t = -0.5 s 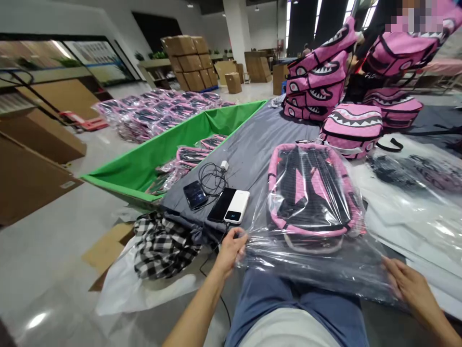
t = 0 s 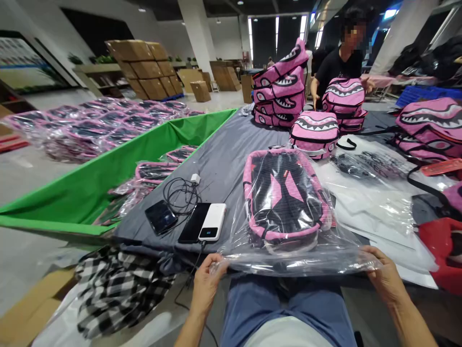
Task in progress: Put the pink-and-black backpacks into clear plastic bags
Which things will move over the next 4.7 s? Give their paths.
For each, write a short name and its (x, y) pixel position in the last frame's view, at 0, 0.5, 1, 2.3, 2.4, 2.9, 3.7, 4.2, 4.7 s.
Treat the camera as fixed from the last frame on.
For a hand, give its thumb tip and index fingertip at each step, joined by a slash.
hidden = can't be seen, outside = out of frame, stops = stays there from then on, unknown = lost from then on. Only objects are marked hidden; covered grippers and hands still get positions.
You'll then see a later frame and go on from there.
pink-and-black backpack: (285, 198) (285, 198) (285, 193) (282, 193) (282, 192) (276, 195) (277, 193) (282, 191) (283, 192)
clear plastic bag: (289, 217) (287, 209) (286, 212) (284, 208) (284, 209) (280, 207) (280, 205) (284, 206) (284, 207)
left hand: (228, 259)/(223, 263) (217, 240)/(225, 238) (290, 243)/(284, 226) (288, 224)/(281, 234) (287, 224)/(280, 236) (287, 230)/(279, 234) (286, 230)/(278, 233) (287, 224)/(280, 234) (286, 223)/(282, 233)
right hand: (360, 253)/(360, 251) (361, 230)/(355, 230) (360, 226)/(353, 227) (389, 237)/(386, 240) (432, 251)/(434, 254) outside outside (307, 237)/(315, 237) (305, 216)/(312, 215)

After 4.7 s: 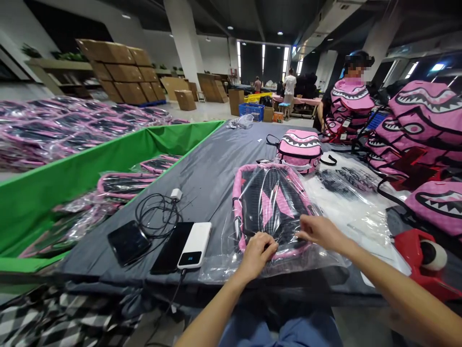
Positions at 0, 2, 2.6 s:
left hand: (277, 241)/(273, 252) (245, 248)/(248, 252) (245, 247)/(248, 249)
right hand: (295, 232)/(302, 230) (383, 266)/(387, 286) (260, 235)/(263, 227)

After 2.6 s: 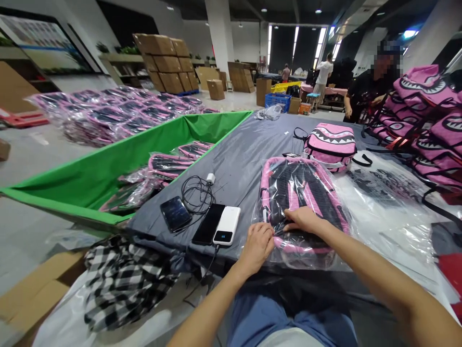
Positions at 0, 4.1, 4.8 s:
pink-and-black backpack: (331, 146) (298, 239) (297, 227)
left hand: (273, 238)/(275, 241) (264, 208)/(259, 202) unknown
right hand: (286, 230)/(289, 222) (395, 270)/(401, 278) (254, 182)/(259, 192)

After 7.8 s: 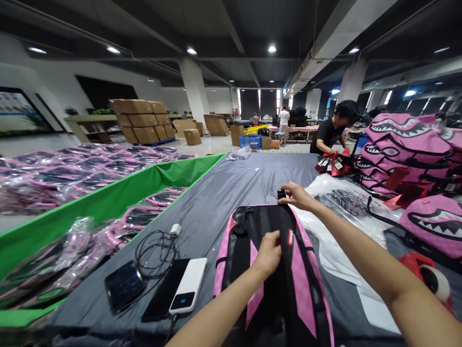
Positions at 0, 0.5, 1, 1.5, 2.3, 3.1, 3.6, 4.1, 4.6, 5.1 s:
pink-and-black backpack: (271, 275) (268, 255) (266, 263) (269, 276) (268, 253) (261, 253) (264, 254) (267, 262) (270, 268) (269, 251)
left hand: (294, 239)/(291, 245) (251, 218)/(245, 218) (250, 224)/(250, 213) (253, 227)/(251, 225) (269, 233)/(263, 218) (266, 237)/(270, 240) (273, 288)/(277, 286) (265, 260)/(263, 239) (270, 275)/(264, 255) (278, 255)/(276, 233)
right hand: (276, 203)/(279, 197) (270, 215)/(269, 206) (274, 223)/(271, 214) (270, 229)/(271, 220) (282, 210)/(279, 204) (258, 259)/(253, 249) (263, 266)/(256, 263) (263, 302)/(265, 299) (284, 240)/(278, 228) (305, 208)/(306, 208)

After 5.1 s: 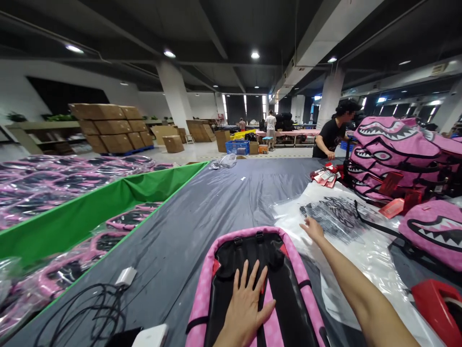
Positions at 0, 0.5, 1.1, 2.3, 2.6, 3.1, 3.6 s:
pink-and-black backpack: (260, 299) (257, 294) (265, 338) stops
clear plastic bag: (339, 227) (319, 239) (261, 276) outside (247, 342) outside (239, 222)
left hand: (272, 300)/(268, 268) (273, 299)/(268, 266) (235, 288)/(262, 287) outside/(225, 346) outside outside (195, 218)/(195, 227)

